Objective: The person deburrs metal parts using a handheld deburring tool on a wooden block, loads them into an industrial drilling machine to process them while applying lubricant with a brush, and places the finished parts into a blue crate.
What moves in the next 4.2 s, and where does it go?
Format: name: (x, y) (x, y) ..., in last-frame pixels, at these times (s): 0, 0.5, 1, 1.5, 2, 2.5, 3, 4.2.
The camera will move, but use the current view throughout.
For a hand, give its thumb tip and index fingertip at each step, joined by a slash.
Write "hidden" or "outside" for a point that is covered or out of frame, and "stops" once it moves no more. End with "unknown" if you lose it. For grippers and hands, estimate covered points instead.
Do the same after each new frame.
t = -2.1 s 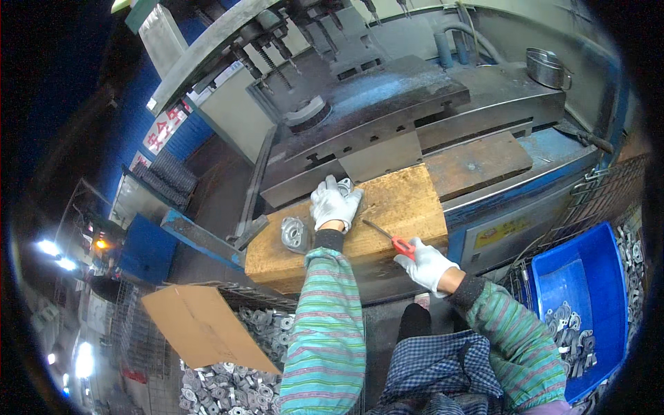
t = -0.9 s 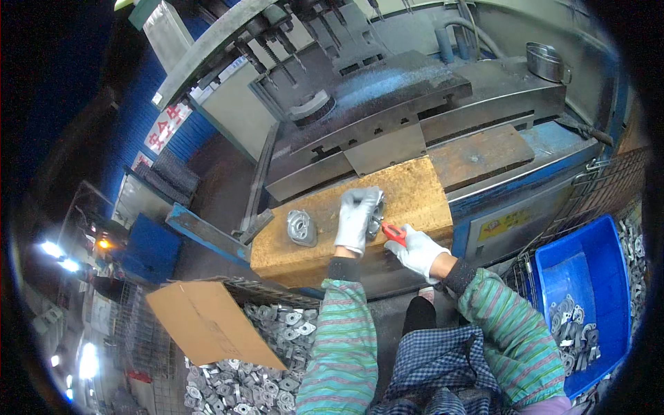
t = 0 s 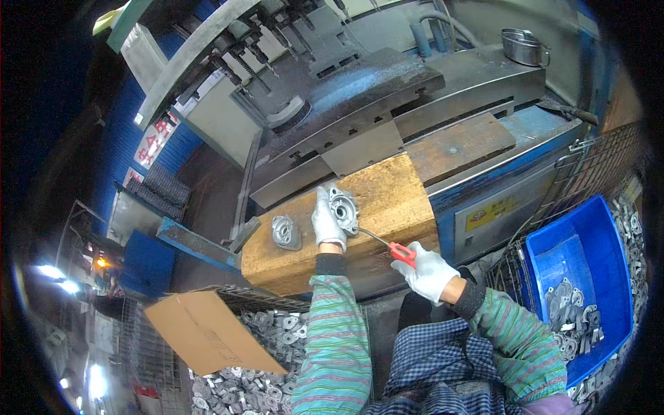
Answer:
red air blow gun: (402, 253) (383, 226) (415, 194) (519, 131) (515, 146) stops
oval metal flange casting: (342, 211) (340, 212) (343, 212) (284, 222) (297, 219) (337, 240) (440, 296) (453, 327)
oval metal flange casting: (285, 232) (285, 232) (285, 232) (285, 232) (293, 238) (324, 261) (419, 305) (430, 329)
left hand: (319, 189)/(336, 189) (314, 192)/(334, 192) (324, 191)/(335, 192) (277, 211)/(273, 209) (294, 211)/(284, 206) (321, 230)/(315, 222) (417, 294)/(410, 278) (418, 321)/(409, 306)
right hand: (397, 265)/(408, 257) (377, 238)/(390, 231) (408, 202)/(413, 196) (507, 132)/(519, 125) (357, 220)/(361, 204) (334, 230)/(333, 221) (449, 294)/(434, 285) (460, 335)/(442, 315)

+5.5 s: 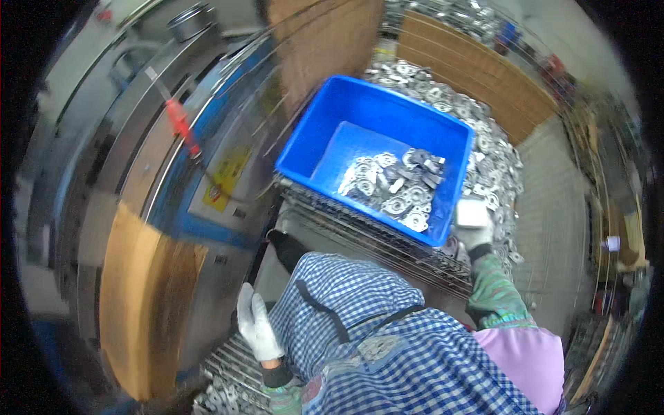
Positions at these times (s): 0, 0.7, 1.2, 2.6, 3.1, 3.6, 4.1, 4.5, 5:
oval metal flange casting: hidden hidden hidden (121, 381) (113, 345) (119, 337) (118, 333) (115, 335) (42, 262)
oval metal flange casting: (45, 248) (45, 248) (45, 248) (45, 248) (45, 248) (45, 248) (51, 249) (43, 252) (128, 246)
left hand: (257, 297)/(247, 288) (260, 370)/(257, 367) outside (141, 383)/(129, 388) (123, 334)/(113, 335) (135, 355)/(125, 347) (131, 343)/(126, 343) (127, 343)/(122, 342) (50, 275)/(46, 276)
right hand: (457, 217)/(458, 207) (458, 157)/(460, 153) (448, 115)/(449, 114) (267, 145)/(261, 140) (91, 265)/(86, 251) (49, 243)/(46, 241) (54, 231)/(52, 227) (48, 243)/(46, 239) (139, 248)/(132, 242)

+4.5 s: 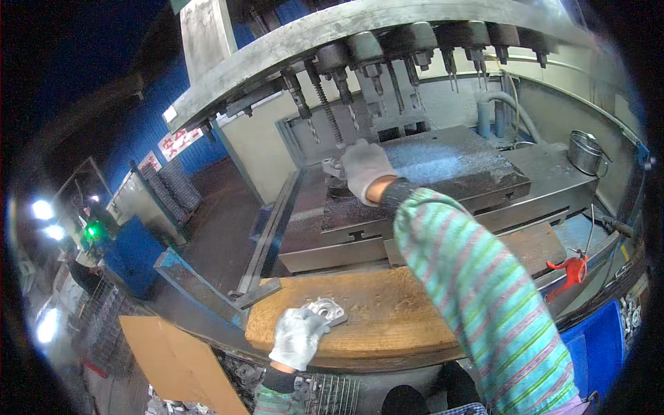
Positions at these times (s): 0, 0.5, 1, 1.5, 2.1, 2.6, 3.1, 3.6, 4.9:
red air blow gun: (575, 269) (575, 269) (575, 269) (575, 269) (575, 269) (575, 269) (575, 269) (575, 269) (430, 346)
oval metal flange casting: (325, 312) (337, 179) (357, 168) (352, 170) stops
oval metal flange casting: (337, 167) (443, 297) (441, 297) (441, 297) (448, 290) (403, 281) (455, 274) (459, 260) (367, 292)
left hand: (324, 328)/(321, 323) (329, 195)/(320, 187) (343, 171)/(343, 166) (324, 171)/(315, 160) (455, 307)/(450, 266) (414, 291)/(406, 264) (466, 279)/(460, 258) (470, 269)/(459, 248) (334, 270)/(359, 278)
right hand: (356, 174)/(356, 167) (454, 315)/(454, 304) (517, 267)/(519, 257) (519, 263)/(520, 252) (515, 262)/(518, 252) (515, 261)/(516, 254) (513, 262)/(516, 258) (518, 264)/(519, 258) (422, 356)/(429, 346)

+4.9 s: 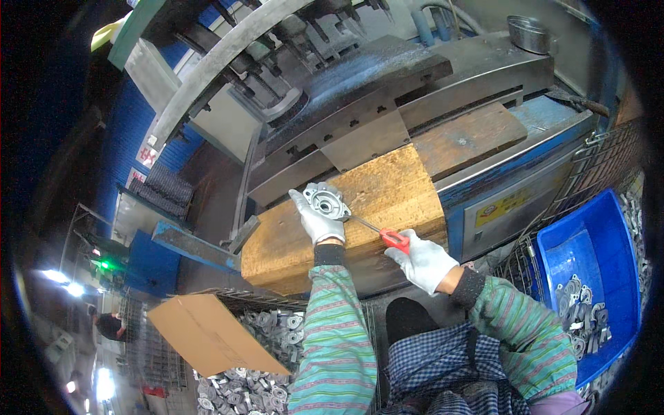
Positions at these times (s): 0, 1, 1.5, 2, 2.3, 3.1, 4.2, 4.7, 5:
red air blow gun: (394, 240) (394, 229) (368, 221) (361, 217) (363, 209) (362, 207) (396, 230) (396, 240) (394, 229)
right hand: (389, 251)/(398, 242) (388, 240)/(401, 234) (364, 233)/(376, 224) (358, 229)/(372, 221) (358, 221)/(373, 214) (358, 219)/(372, 211) (390, 242)/(402, 234) (390, 252)/(403, 241) (389, 240)/(400, 232)

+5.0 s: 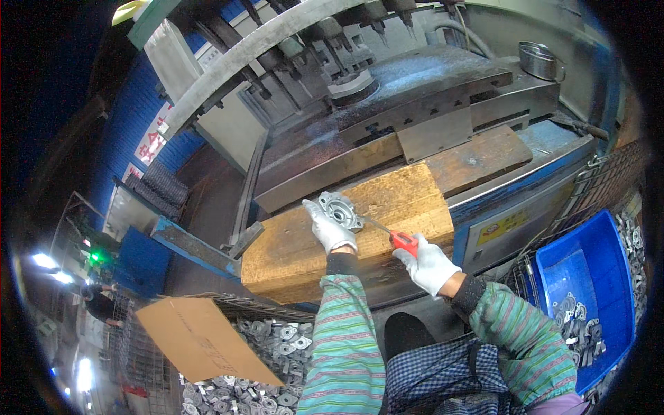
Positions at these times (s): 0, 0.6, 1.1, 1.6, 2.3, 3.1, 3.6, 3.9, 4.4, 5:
red air blow gun: (404, 243) (375, 230) (376, 221) (411, 248) (412, 253) (433, 235) (559, 109) (552, 143) stops
right hand: (398, 253)/(407, 246) (372, 244)/(384, 234) (373, 234)/(385, 225) (401, 257)/(407, 246) (407, 265)/(416, 256) (424, 247)/(432, 236) (542, 117)/(547, 119) (539, 141)/(545, 136) (539, 139)/(544, 131) (556, 71)/(560, 60)

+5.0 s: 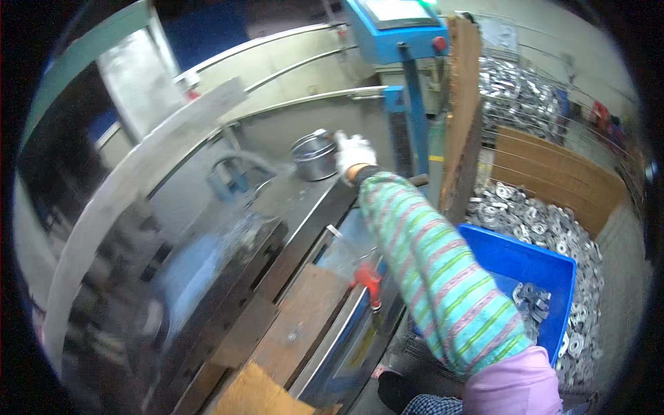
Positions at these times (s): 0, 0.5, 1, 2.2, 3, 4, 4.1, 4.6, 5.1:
small lubricant brush: (322, 136) (327, 135) (318, 142) (176, 234) (173, 312) (180, 287) (200, 250) (221, 224) (268, 178)
right hand: (340, 154)/(342, 136) (334, 125)/(340, 123) (323, 133)/(327, 132) (183, 230)/(190, 228) (185, 309)/(191, 301) (185, 298)/(185, 291) (208, 257)/(207, 255) (234, 218)/(240, 219) (289, 169)/(287, 173)

